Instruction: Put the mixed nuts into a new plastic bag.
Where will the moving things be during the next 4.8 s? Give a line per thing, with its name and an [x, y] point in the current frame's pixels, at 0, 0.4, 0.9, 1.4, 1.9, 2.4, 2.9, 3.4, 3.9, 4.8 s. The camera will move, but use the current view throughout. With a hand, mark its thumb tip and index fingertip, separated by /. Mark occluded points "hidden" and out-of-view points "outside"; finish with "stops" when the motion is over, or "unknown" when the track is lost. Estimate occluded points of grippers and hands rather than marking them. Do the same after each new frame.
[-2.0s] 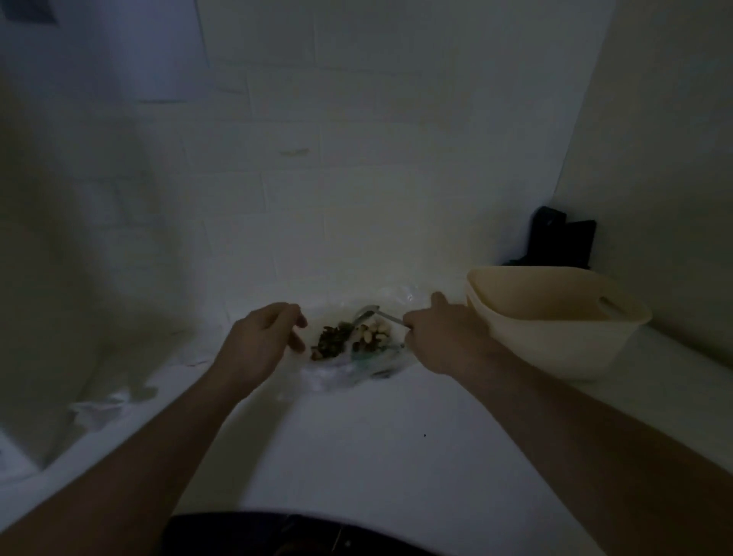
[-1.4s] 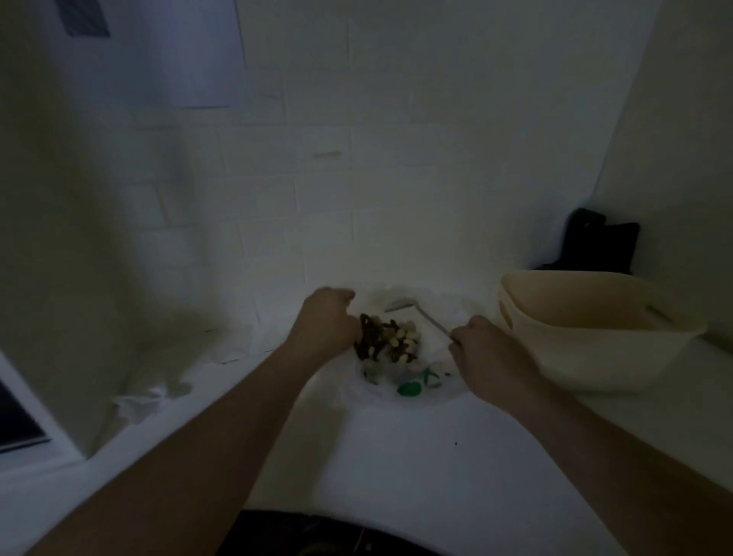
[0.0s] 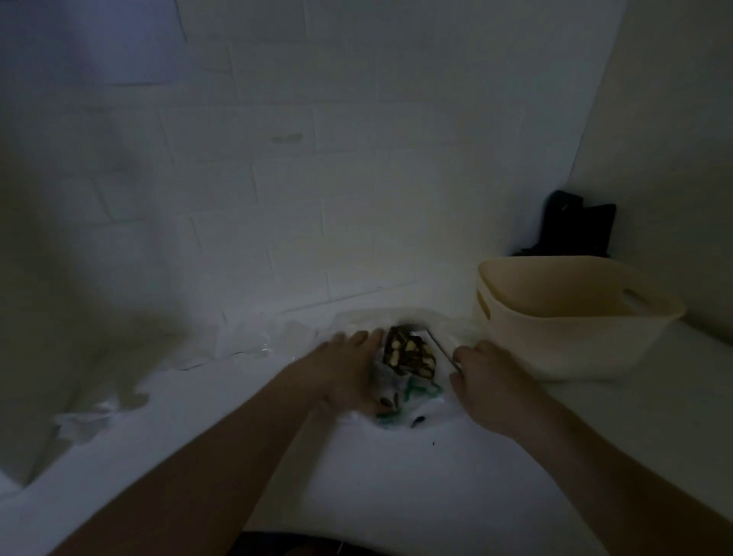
long metal spoon: [451, 360] [445, 360] [474, 408] [474, 408] [474, 408] [474, 408] [474, 408] [474, 408] [474, 408] [458, 394]
small clear zip bag: [286, 336] [288, 336] [291, 336] [293, 336] [403, 305] [405, 318] [410, 329] [408, 342] [404, 348] [385, 349]
left hand: [392, 417]/[380, 329] [314, 325]/[329, 322] [303, 332]/[296, 347] [298, 337]/[295, 331] [410, 314]/[396, 299] [413, 324]/[409, 306] [415, 341]/[415, 328] [420, 354]/[417, 302] [415, 372]/[415, 331] [397, 364]/[396, 343]
right hand: [454, 367]/[462, 374] [447, 364]/[443, 355] [430, 343]/[419, 331] [426, 339]/[416, 325] [408, 298]/[404, 311] [414, 314]/[402, 315] [415, 320]/[410, 323] [422, 324]/[420, 349] [419, 335]/[418, 328] [467, 388]/[441, 393]

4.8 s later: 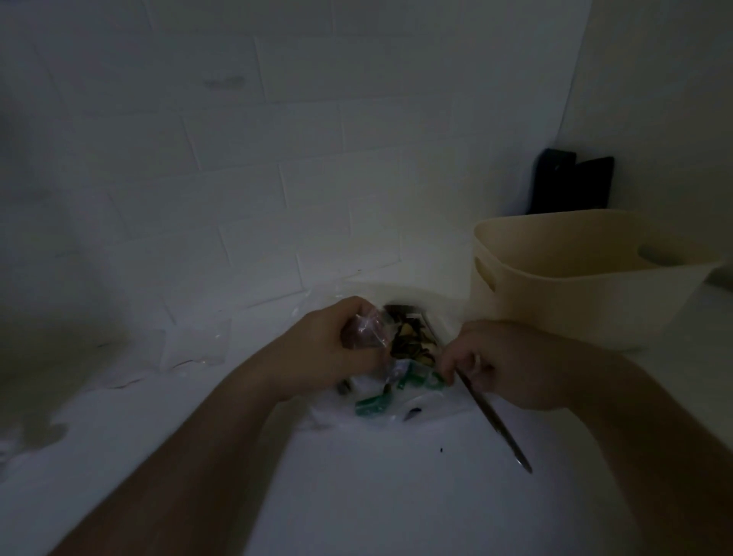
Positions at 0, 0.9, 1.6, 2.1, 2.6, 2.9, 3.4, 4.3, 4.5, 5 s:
long metal spoon: [467, 384] [489, 234] [456, 264] [502, 253] [507, 250] [511, 229] [418, 225] [369, 234] [374, 230] [441, 244]
small clear zip bag: [369, 336] [381, 347] [381, 320] [351, 302] [363, 320] [370, 324] [370, 318] [363, 309] [362, 309] [351, 303]
left hand: [386, 354]/[383, 329] [387, 377]/[387, 349] [395, 332]/[389, 329] [363, 316]/[364, 289] [389, 347]/[385, 303] [393, 348]/[387, 319] [403, 337]/[388, 323] [396, 326]/[381, 303] [395, 323]/[379, 302] [384, 312]/[365, 289]
right hand: [473, 375]/[444, 385] [465, 250]/[456, 270] [435, 278]/[431, 300] [481, 258]/[464, 285] [487, 251]/[469, 278] [493, 230]/[471, 260] [405, 239]/[411, 257] [374, 245]/[385, 251] [378, 239]/[380, 242] [434, 249]/[432, 258]

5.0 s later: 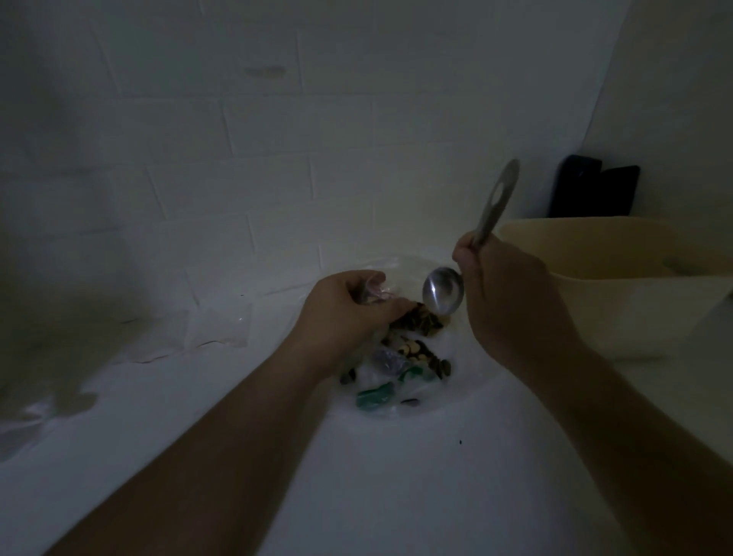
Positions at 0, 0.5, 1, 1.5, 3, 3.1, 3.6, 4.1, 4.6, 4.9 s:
long metal spoon: [478, 238] [473, 263] [495, 262] [518, 252] [412, 264] [425, 258] [479, 252] [466, 266] [475, 267] [491, 263]
small clear zip bag: [376, 295] [388, 309] [378, 304] [373, 323] [379, 305] [376, 305] [375, 313] [375, 314] [385, 331] [392, 322]
left hand: [408, 304]/[389, 282] [417, 330]/[406, 306] [411, 332]/[401, 310] [383, 356]/[394, 327] [401, 325]/[395, 310] [401, 326]/[393, 307] [405, 327]/[389, 297] [405, 329]/[392, 309] [408, 379]/[390, 327] [408, 359]/[393, 328]
right hand: [464, 245]/[460, 254] [459, 267]/[454, 279] [475, 265]/[463, 284] [498, 255]/[485, 276] [407, 261]/[400, 265] [418, 257]/[408, 268] [468, 260]/[464, 282] [451, 276]/[442, 292] [464, 278]/[462, 300] [472, 277]/[461, 294]

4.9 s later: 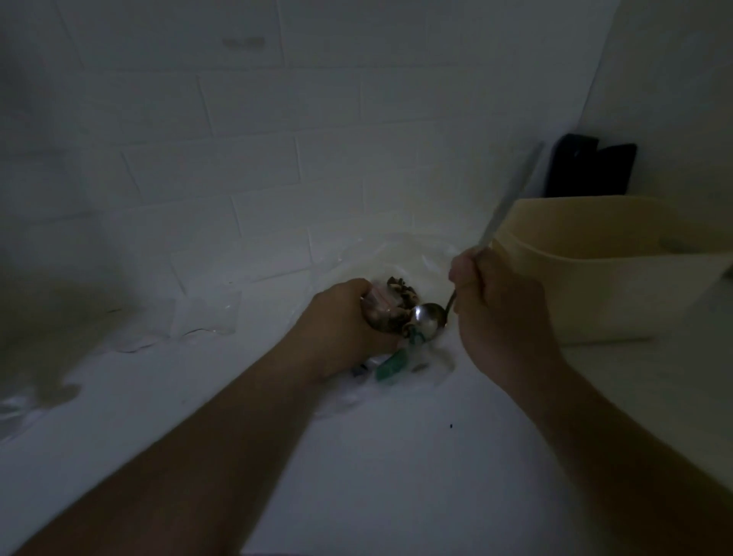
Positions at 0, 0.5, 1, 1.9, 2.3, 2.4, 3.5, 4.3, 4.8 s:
long metal spoon: [482, 243] [522, 247] [519, 237] [479, 268] [476, 263] [487, 257] [421, 272] [466, 351] [466, 351]
small clear zip bag: [381, 306] [379, 303] [380, 308] [379, 307] [365, 300] [366, 298] [371, 301] [384, 309] [402, 320]
left hand: [399, 343]/[383, 312] [391, 336]/[393, 312] [398, 331]/[392, 311] [382, 336]/[381, 311] [375, 323]/[369, 298] [382, 314]/[369, 293] [375, 330]/[371, 307] [401, 309]/[405, 294] [402, 292]/[411, 308]
right hand: [462, 257]/[452, 276] [499, 248]/[482, 275] [496, 242]/[481, 259] [464, 266]/[448, 276] [460, 261]/[443, 280] [466, 256]/[450, 274] [441, 279]/[427, 267] [407, 264]/[395, 280] [415, 287]/[411, 294]

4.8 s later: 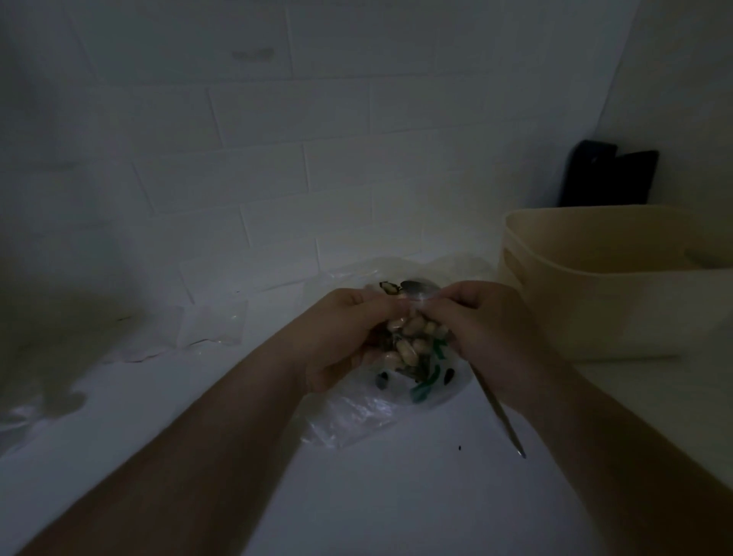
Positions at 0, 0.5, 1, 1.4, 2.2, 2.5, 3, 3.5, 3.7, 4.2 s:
small clear zip bag: [410, 335] [408, 342] [408, 340] [403, 338] [417, 313] [419, 314] [417, 311] [418, 313] [422, 314] [421, 318]
left hand: [410, 306]/[420, 322] [411, 310]/[419, 337] [414, 314]/[420, 335] [404, 312]/[414, 319] [413, 299]/[419, 295] [397, 285]/[405, 289] [389, 276]/[401, 285] [392, 279]/[406, 288] [398, 283]/[411, 295] [407, 288]/[416, 292]
right hand: [424, 301]/[420, 308] [420, 302]/[420, 308] [425, 298]/[423, 302] [413, 300]/[426, 299] [435, 282]/[433, 282] [433, 283]/[433, 287] [438, 282]/[439, 281] [437, 281]/[435, 284] [440, 284]/[437, 289] [433, 285]/[432, 289]

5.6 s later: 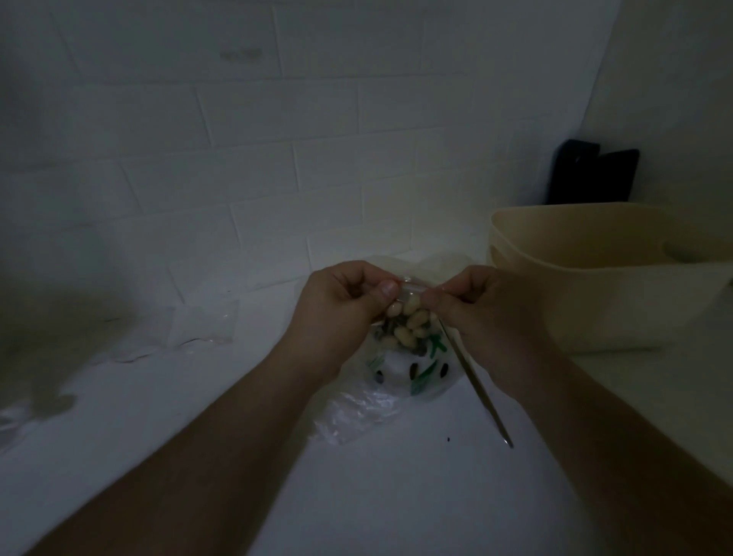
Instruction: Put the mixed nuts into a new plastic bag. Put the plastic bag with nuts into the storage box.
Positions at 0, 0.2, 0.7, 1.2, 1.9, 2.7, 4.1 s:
small clear zip bag: [408, 315] [401, 317] [416, 296] [414, 299] [419, 299] [407, 305] [592, 149]
left hand: [388, 289]/[397, 290] [386, 280]/[393, 279] [406, 283]/[406, 273] [404, 282]/[397, 274] [395, 305]/[410, 291] [405, 292]/[410, 281] [516, 201]/[491, 209]
right hand: [421, 293]/[437, 301] [412, 298]/[428, 296] [435, 275]/[425, 278] [412, 291]/[408, 280] [412, 296]/[412, 282] [416, 299]/[422, 272] [612, 130]/[612, 158]

